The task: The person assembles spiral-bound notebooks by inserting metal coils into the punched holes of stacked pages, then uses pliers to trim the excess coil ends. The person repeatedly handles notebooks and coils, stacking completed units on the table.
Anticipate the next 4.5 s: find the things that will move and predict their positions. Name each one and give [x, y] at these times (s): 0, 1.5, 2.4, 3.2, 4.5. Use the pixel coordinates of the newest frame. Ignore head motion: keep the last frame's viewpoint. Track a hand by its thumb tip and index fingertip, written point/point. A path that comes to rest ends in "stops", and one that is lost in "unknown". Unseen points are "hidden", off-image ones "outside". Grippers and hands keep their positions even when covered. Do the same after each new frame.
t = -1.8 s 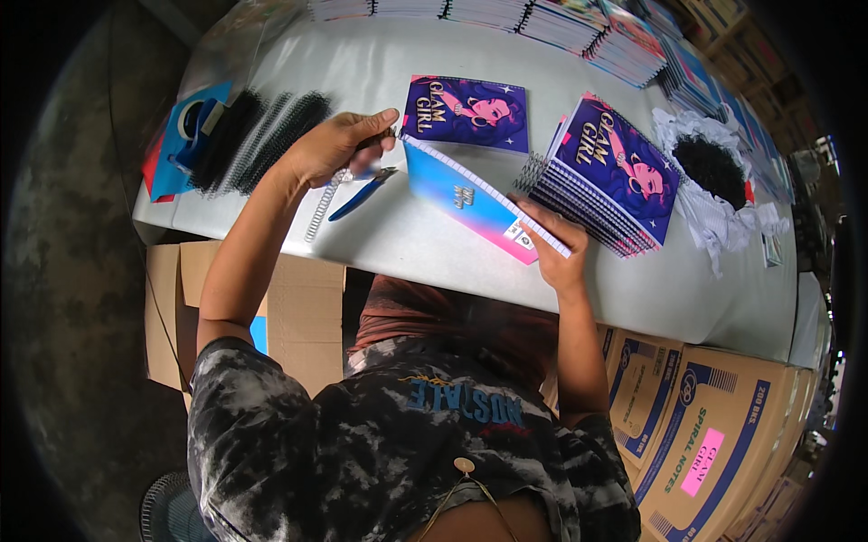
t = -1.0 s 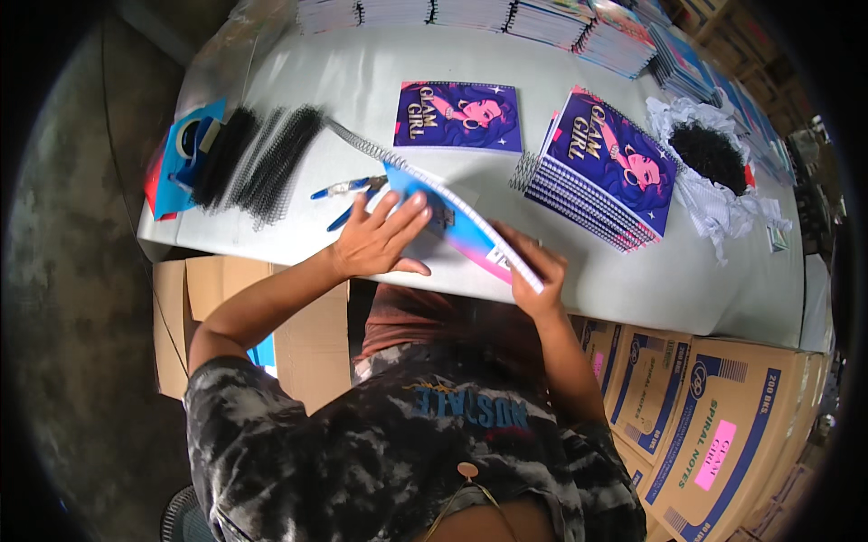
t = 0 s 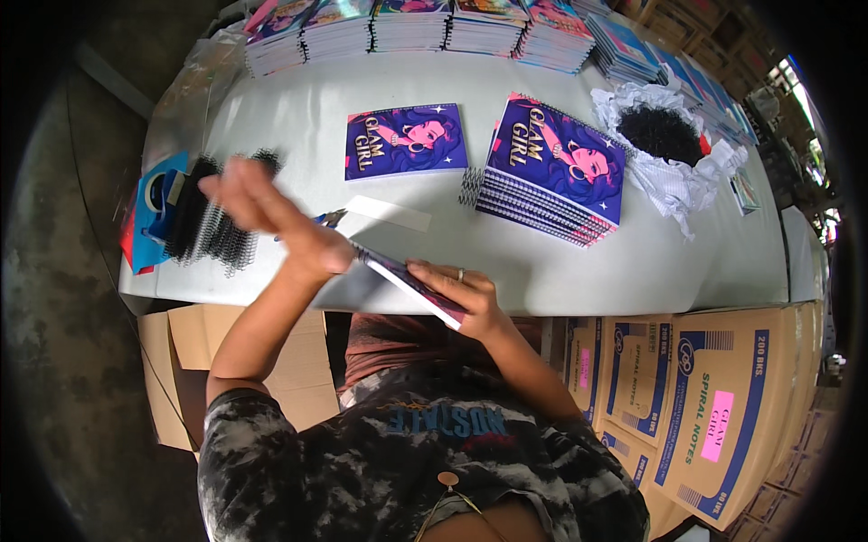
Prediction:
purple Glam Girl notebook: [404, 282] [379, 215] [548, 84] [549, 154] [549, 154]
purple Glam Girl notebook: [406, 141] [406, 141] [406, 141] [390, 114] [408, 231]
black spiral coil: [350, 247] [385, 202] [554, 150] [542, 190] hidden
left hand: [389, 292]/[338, 214] [397, 304]/[365, 239] [442, 113]/[402, 82] [357, 142]/[362, 136] [256, 181]/[252, 176]
right hand: [426, 292]/[419, 263] [379, 324]/[379, 229] [626, 163]/[647, 153] [496, 229]/[517, 204] [455, 239]/[449, 214]

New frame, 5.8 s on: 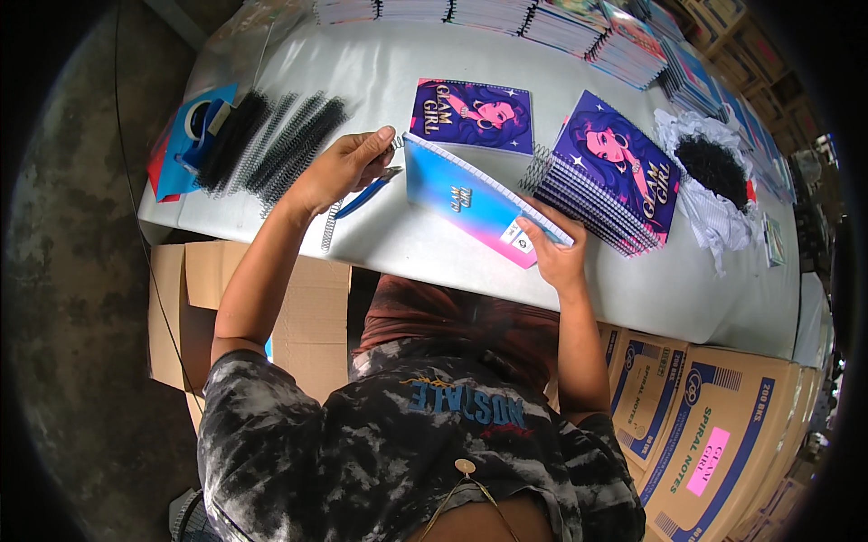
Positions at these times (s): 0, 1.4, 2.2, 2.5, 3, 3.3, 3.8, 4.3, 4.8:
purple Glam Girl notebook: [475, 201] [478, 214] [472, 223] [474, 218] [470, 230] [453, 240] [457, 243] [464, 245] [466, 236]
black spiral coil: [336, 206] [305, 183] [385, 163] [390, 155] [383, 143] [363, 158] [369, 161] [364, 146] [435, 180]
left hand: [392, 128]/[383, 169] [403, 147]/[408, 153] [395, 167]/[415, 145] [406, 156]/[419, 138] [417, 249]/[392, 168] [420, 242]/[358, 155] [417, 213]/[332, 125] [438, 269]/[399, 171] [455, 200]/[408, 101]
right hand: [521, 219]/[520, 194] [530, 230]/[529, 208] [517, 246]/[516, 224] [517, 248]/[516, 223] [507, 255]/[510, 229] [490, 264]/[493, 237] [486, 266]/[491, 239] [491, 261]/[492, 236] [501, 255]/[496, 229]

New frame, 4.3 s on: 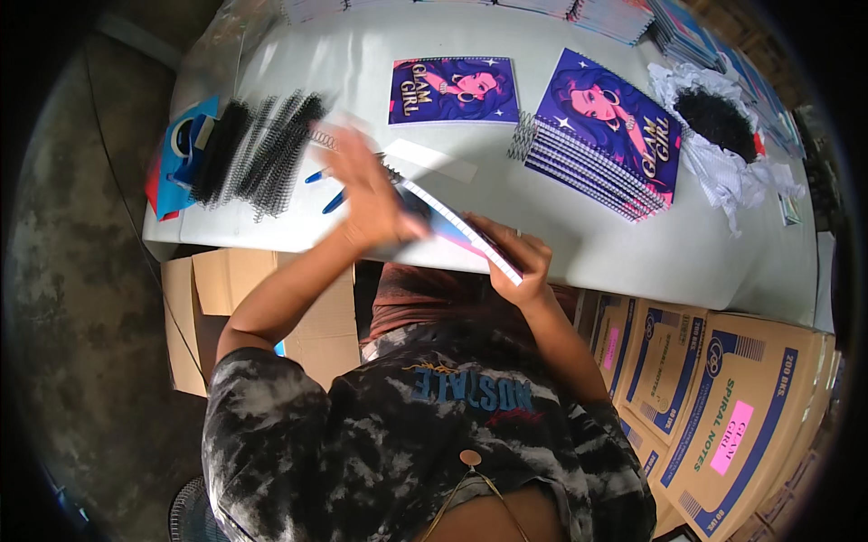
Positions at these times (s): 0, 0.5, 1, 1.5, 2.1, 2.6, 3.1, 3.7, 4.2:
purple Glam Girl notebook: [452, 225] [452, 216] [468, 204] [468, 205] [475, 204] [468, 221] [460, 231] [456, 224] [443, 224]
black spiral coil: [330, 141] [394, 164] [416, 152] [401, 159] [414, 157] [363, 149] [435, 203] [353, 150] [458, 234]
left hand: [427, 254]/[367, 160] [417, 182]/[355, 89] [403, 161]/[425, 136] [413, 177]/[413, 157] [415, 172]/[429, 131] [440, 243]/[406, 146] [460, 264]/[416, 160] [480, 307]/[478, 211] [482, 294]/[436, 174]
right hand: [481, 239]/[476, 213] [490, 232]/[479, 205] [504, 215]/[500, 191] [505, 222]/[493, 193] [510, 215]/[502, 187] [497, 229]/[482, 203] [483, 231]/[470, 203] [460, 233]/[461, 196] [441, 232]/[439, 195]

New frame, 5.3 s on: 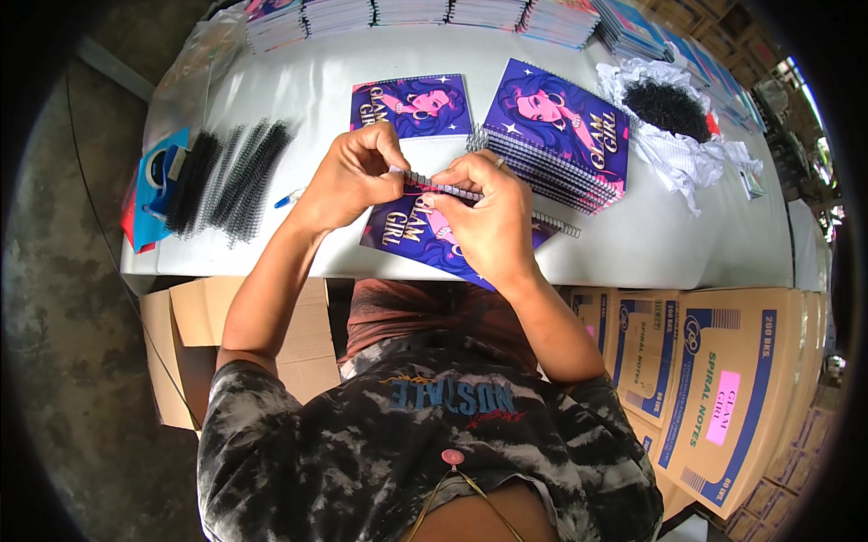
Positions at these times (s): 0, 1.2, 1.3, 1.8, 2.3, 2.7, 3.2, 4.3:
purple Glam Girl notebook: [448, 233] [563, 121] stops
purple Glam Girl notebook: [411, 107] [411, 107] [411, 107] [410, 115] [411, 126] [429, 198] [448, 203] [439, 191]
black spiral coil: [468, 195] [577, 81] [580, 82] [575, 78] hidden hidden hidden hidden
left hand: [398, 183]/[397, 171] [496, 92]/[489, 100] [482, 90]/[480, 89] [414, 116]/[395, 78] [382, 103]/[379, 112] [348, 202]/[345, 166] [386, 213]/[389, 194] [350, 140]/[351, 166]
right hand: [433, 198]/[446, 182] [627, 168]/[625, 162] [632, 172]/[629, 165] [434, 229]/[430, 202] [363, 230]/[378, 166] [470, 216]/[472, 203] [493, 212]/[503, 177] [496, 203]/[493, 181]

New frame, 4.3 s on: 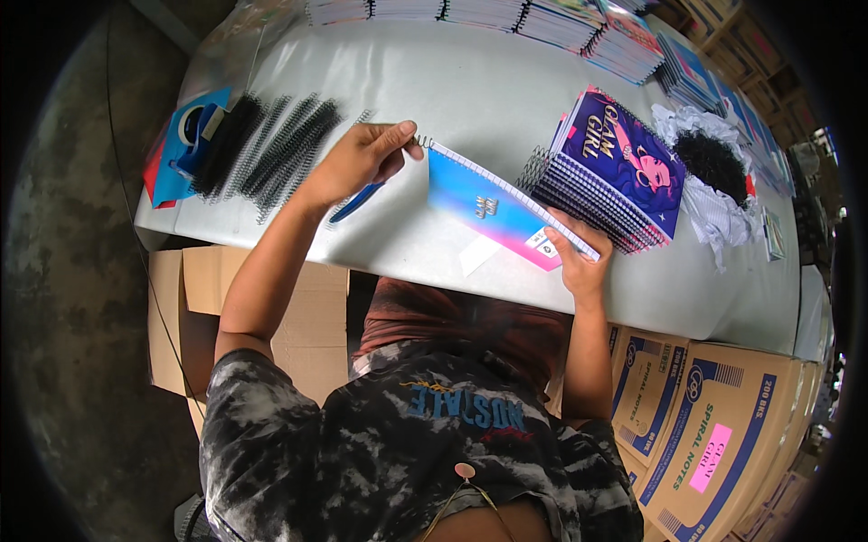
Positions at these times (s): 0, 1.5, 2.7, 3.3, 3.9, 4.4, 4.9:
purple Glam Girl notebook: [502, 210] [481, 252] [420, 258] [478, 216] [432, 207] [431, 198] [472, 302]
black spiral coil: [414, 141] [412, 200] hidden [418, 179] [398, 203] [434, 190] [452, 214]
left hand: [416, 136]/[410, 163] [456, 281]/[442, 198] [530, 52]/outside [460, 298]/[460, 227] [450, 318]/[462, 253] [497, 321]/[487, 235] [430, 231]/[435, 215]
right hand: [548, 230]/[550, 208] [502, 271]/[505, 247] [425, 284]/[411, 255] [508, 240]/[508, 207] [477, 249]/[479, 211] [464, 253]/[474, 212] [467, 241]/[469, 235]

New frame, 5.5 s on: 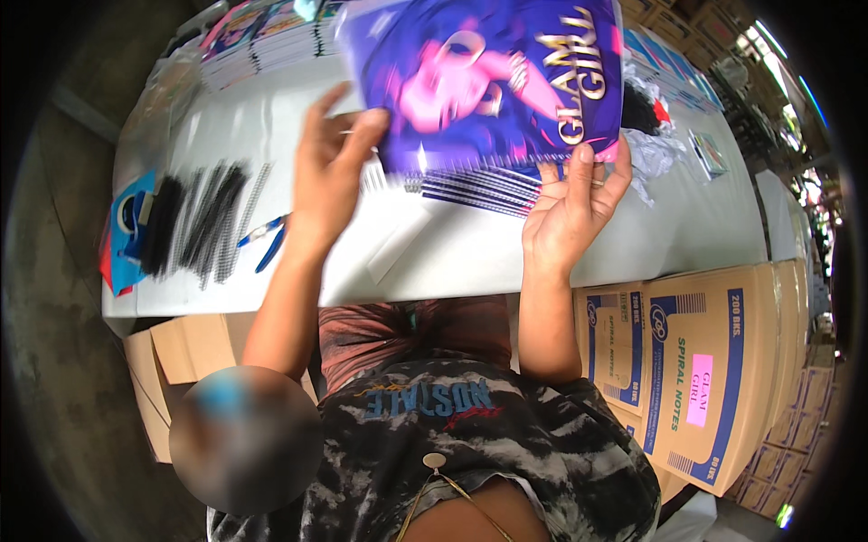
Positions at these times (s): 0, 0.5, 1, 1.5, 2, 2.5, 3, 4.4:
purple Glam Girl notebook: [488, 84] [502, 133] [491, 147] [431, 173] stops
black spiral coil: [475, 165] [484, 176] [467, 191] [435, 227] hidden hidden hidden hidden
stack of purple spiral notebooks: [488, 187] [493, 157] [480, 173] [468, 208] stops
blue-handled pliers: [267, 237] [267, 237] [267, 237] [271, 226] [270, 268] [315, 280] [278, 272] [363, 274]
black spiral coil: [243, 221] [243, 221] [243, 221] [243, 221] [243, 221] [243, 221] [315, 219] [341, 164]
left hand: [384, 111]/[338, 82] [416, 122]/[411, 117] [429, 132]/[449, 152] [280, 219]/[262, 197] [284, 240]/[314, 232] [328, 257]/[360, 256] [316, 275]/[325, 234] [370, 246]/[409, 260]
right hand: [582, 149]/[606, 134] [564, 181]/[572, 168] [558, 173]/[533, 164] [572, 200]/[596, 180] [376, 232]/[375, 209] [381, 216]/[378, 208] [340, 215]/[339, 197] [374, 214]/[373, 205]

